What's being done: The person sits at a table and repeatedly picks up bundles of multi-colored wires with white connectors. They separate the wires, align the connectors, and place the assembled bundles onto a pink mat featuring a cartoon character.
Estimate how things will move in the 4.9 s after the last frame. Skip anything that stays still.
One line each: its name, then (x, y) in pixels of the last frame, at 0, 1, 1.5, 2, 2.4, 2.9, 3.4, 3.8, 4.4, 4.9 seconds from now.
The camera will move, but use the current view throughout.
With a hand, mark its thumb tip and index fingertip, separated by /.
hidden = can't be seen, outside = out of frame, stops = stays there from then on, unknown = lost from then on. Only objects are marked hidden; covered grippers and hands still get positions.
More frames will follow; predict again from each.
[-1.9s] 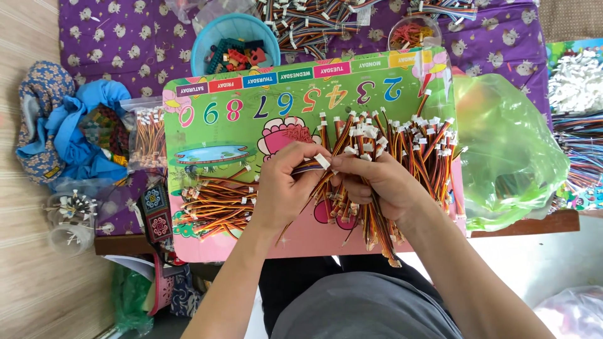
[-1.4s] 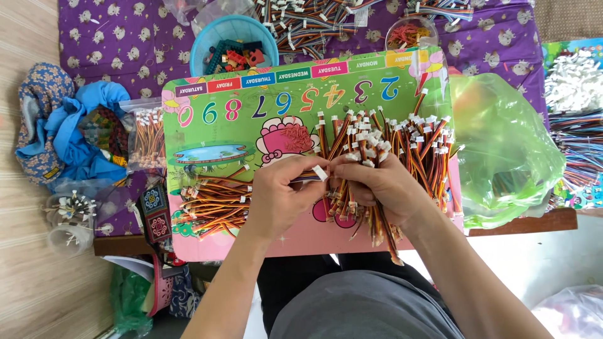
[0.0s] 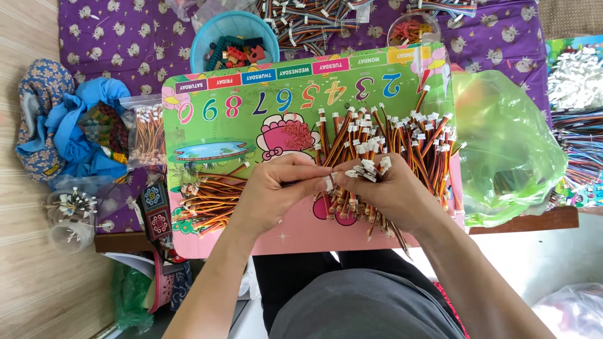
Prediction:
bundle of red-yellow wires with white connectors: (374, 188) (373, 194) (447, 170) (474, 123) (496, 133) (364, 164) (374, 166) (380, 178) (384, 181) (376, 187)
short dark cable with white connector: (320, 184) (319, 186) (260, 150) (282, 136) (264, 138) (289, 140) (316, 167) (313, 176) (316, 182) (322, 182)
single red-yellow wire with connectors: hidden hidden hidden hidden (420, 155) (311, 177) hidden hidden hidden hidden
left hand: (327, 184)/(330, 170) (327, 187)/(326, 173) (280, 150)/(270, 160) (282, 142)/(278, 140) (275, 143)/(271, 135) (314, 145)/(304, 131) (329, 166)/(334, 147) (326, 180)/(333, 164) (333, 199)/(333, 166) (336, 185)/(333, 165)
right hand: (330, 173)/(326, 170) (329, 183)/(326, 180) (455, 118)/(460, 135) (444, 116)/(462, 135) (451, 121)/(451, 117) (322, 152)/(325, 153) (333, 157)/(335, 156) (337, 176)/(335, 151) (341, 171)/(337, 167) (338, 177)/(331, 177)

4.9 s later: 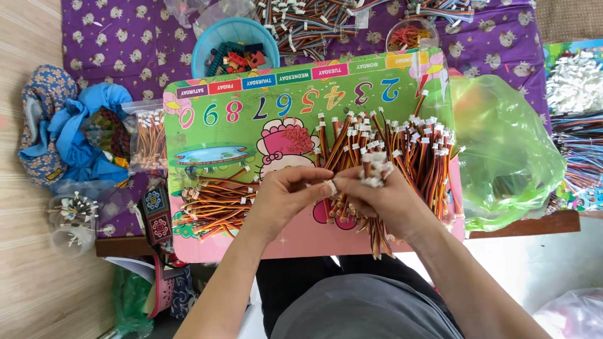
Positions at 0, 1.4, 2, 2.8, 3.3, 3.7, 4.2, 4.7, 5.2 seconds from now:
bundle of red-yellow wires with white connectors: (376, 193) (379, 168) (378, 181) (379, 192) (378, 191) (381, 199) (516, 86) (444, 76) (496, 77)
short dark cable with white connector: (322, 187) (308, 160) (325, 171) (320, 189) (320, 195) (328, 195) (280, 145) (276, 145) (273, 148)
single red-yellow wire with connectors: (419, 105) (419, 105) (419, 105) (419, 105) (419, 105) (419, 105) (419, 105) (421, 106) (415, 68)
left hand: (336, 191)/(333, 171) (317, 164)/(325, 157) (332, 176)/(336, 163) (332, 190)/(333, 180) (322, 197)/(328, 183) (347, 210)/(342, 174) (279, 149)/(278, 148) (282, 151)/(278, 150) (286, 150)/(285, 144)
right hand: (338, 183)/(331, 183) (342, 166)/(340, 166) (341, 174)/(339, 176) (339, 188)/(334, 187) (335, 189)/(333, 187) (355, 171)/(350, 174) (485, 55)/(499, 67) (419, 92)/(432, 89) (444, 70)/(461, 60)

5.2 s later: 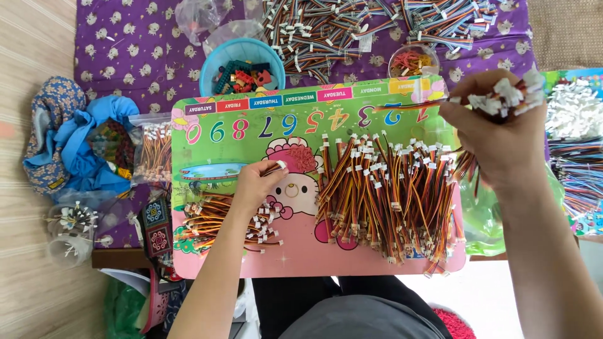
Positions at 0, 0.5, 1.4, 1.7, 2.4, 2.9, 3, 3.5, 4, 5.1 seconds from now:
bundle of red-yellow wires with white connectors: (492, 115) (432, 173) (424, 193) (416, 191) (378, 206) (382, 215) (381, 214) (380, 221) (380, 223) (436, 155)
short dark cable with white connector: (275, 168) (272, 166) (305, 181) (303, 175) (324, 203) (324, 215) (323, 216) (327, 220) (327, 211) (300, 167)
single red-yellow wire with connectors: (415, 105) (351, 179) (348, 209) (345, 209) hidden hidden hidden hidden hidden hidden
left hand: (288, 171)/(286, 164) (282, 168)/(281, 164) (302, 189)/(304, 182) (300, 181)/(304, 177) (328, 208)/(334, 192) (331, 213)/(337, 198) (334, 217)/(339, 198) (331, 225)/(332, 205) (336, 218)/(332, 200) (302, 173)/(297, 169)
right hand: (442, 106)/(458, 98) (386, 165)/(386, 159) (378, 184)/(375, 181) (377, 184)/(372, 183) (340, 202)/(336, 193) (343, 207)/(339, 204) (343, 208)/(338, 202) (341, 217)/(335, 212) (341, 207)/(334, 209) (414, 158)/(421, 155)

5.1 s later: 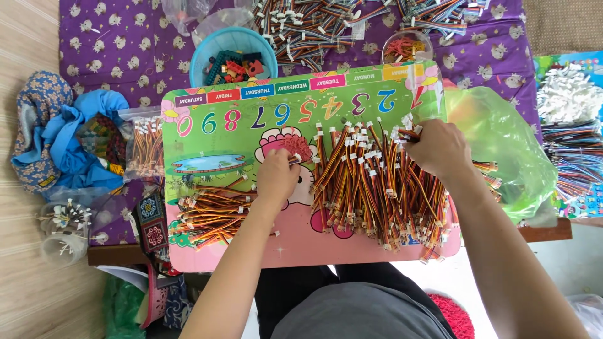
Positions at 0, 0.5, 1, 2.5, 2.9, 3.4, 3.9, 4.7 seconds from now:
bundle of red-yellow wires with white connectors: (429, 144) (495, 178) (399, 185) (400, 210) (424, 132) (419, 133) (396, 171) (385, 185)
short dark cable with white connector: (293, 160) (278, 164) (317, 190) (328, 192) (284, 153) (295, 161) (318, 173) (310, 195)
single red-yellow wire with connectors: hidden (412, 183) (341, 182) (347, 201) hidden hidden hidden hidden
left hand: (295, 166)/(290, 162) (294, 166)/(299, 165) (328, 200)/(340, 182) (338, 194)/(337, 184) (293, 163)/(291, 152) (294, 164)/(293, 159) (331, 165)/(331, 165) (332, 185)/(337, 177)
right hand: (407, 147)/(414, 145) (443, 189)/(445, 178) (353, 184)/(348, 178) (369, 177)/(357, 185) (401, 131)/(408, 133) (397, 143)/(412, 140) (354, 164)/(358, 161) (339, 182)/(337, 168)

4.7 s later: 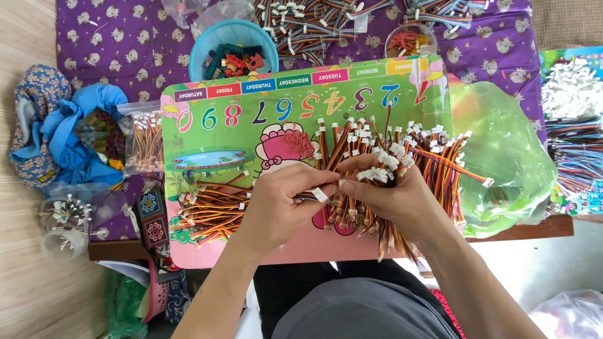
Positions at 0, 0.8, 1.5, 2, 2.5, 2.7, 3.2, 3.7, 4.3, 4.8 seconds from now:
bundle of red-yellow wires with white connectors: (388, 186) (384, 195) (359, 208) (241, 202) (232, 207) (235, 209) hidden hidden hidden hidden
short dark cable with white connector: (311, 196) (310, 200) (330, 208) hidden hidden hidden (286, 151) (281, 146) (293, 170) (288, 174)
single red-yellow wire with connectors: hidden hidden hidden hidden hidden hidden (405, 166) (334, 177) (292, 206) (292, 220)
left hand: (334, 187)/(339, 178) (325, 212)/(333, 180) (354, 223)/(346, 183) (245, 220)/(243, 210) (231, 221)/(230, 187) (231, 213)/(232, 185) (285, 156)/(287, 152) (298, 156)/(302, 150) (308, 170)/(311, 153) (309, 180)/(313, 172)
right hand: (341, 182)/(339, 168) (343, 187)/(336, 185) (336, 173)/(334, 174) (363, 177)/(360, 157) (416, 142)/(416, 139) (397, 138)/(411, 132) (413, 150)/(416, 146) (361, 163)/(358, 157) (313, 162)/(309, 168) (310, 169)/(305, 177)

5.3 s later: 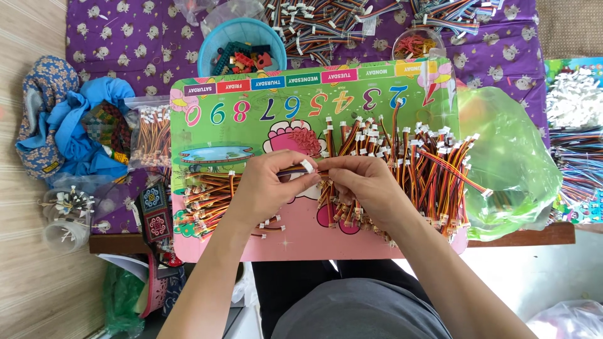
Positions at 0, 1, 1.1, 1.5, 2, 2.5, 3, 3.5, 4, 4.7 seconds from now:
short dark cable with white connector: (299, 169) (305, 191) (309, 197) (309, 196) (321, 194) (263, 130) (275, 118) (292, 118) (266, 102) (281, 106)
single red-yellow wire with connectors: (322, 173) (326, 190) (329, 190) (328, 190) (335, 192) hidden hidden hidden hidden hidden
single red-yellow wire with connectors: (395, 120) (395, 120) (395, 120) (395, 120) (395, 120) (395, 120) (396, 118) (416, 113) (400, 160) (364, 166)
left hand: (320, 179)/(320, 167) (333, 200)/(328, 185) (328, 214)/(331, 182) (315, 199)/(321, 183) (333, 198)/(334, 184) (275, 136)/(270, 132) (283, 124)/(280, 119) (299, 124)/(286, 120) (274, 104)/(272, 111) (277, 111)/(277, 107)
right hand: (331, 173)/(320, 167) (332, 190)/(325, 188) (334, 188)/(326, 183) (333, 191)/(327, 183) (335, 191)/(325, 190) (416, 99)/(423, 105) (403, 97)/(402, 94) (444, 90)/(429, 87) (445, 168)/(432, 164) (413, 168)/(399, 165)

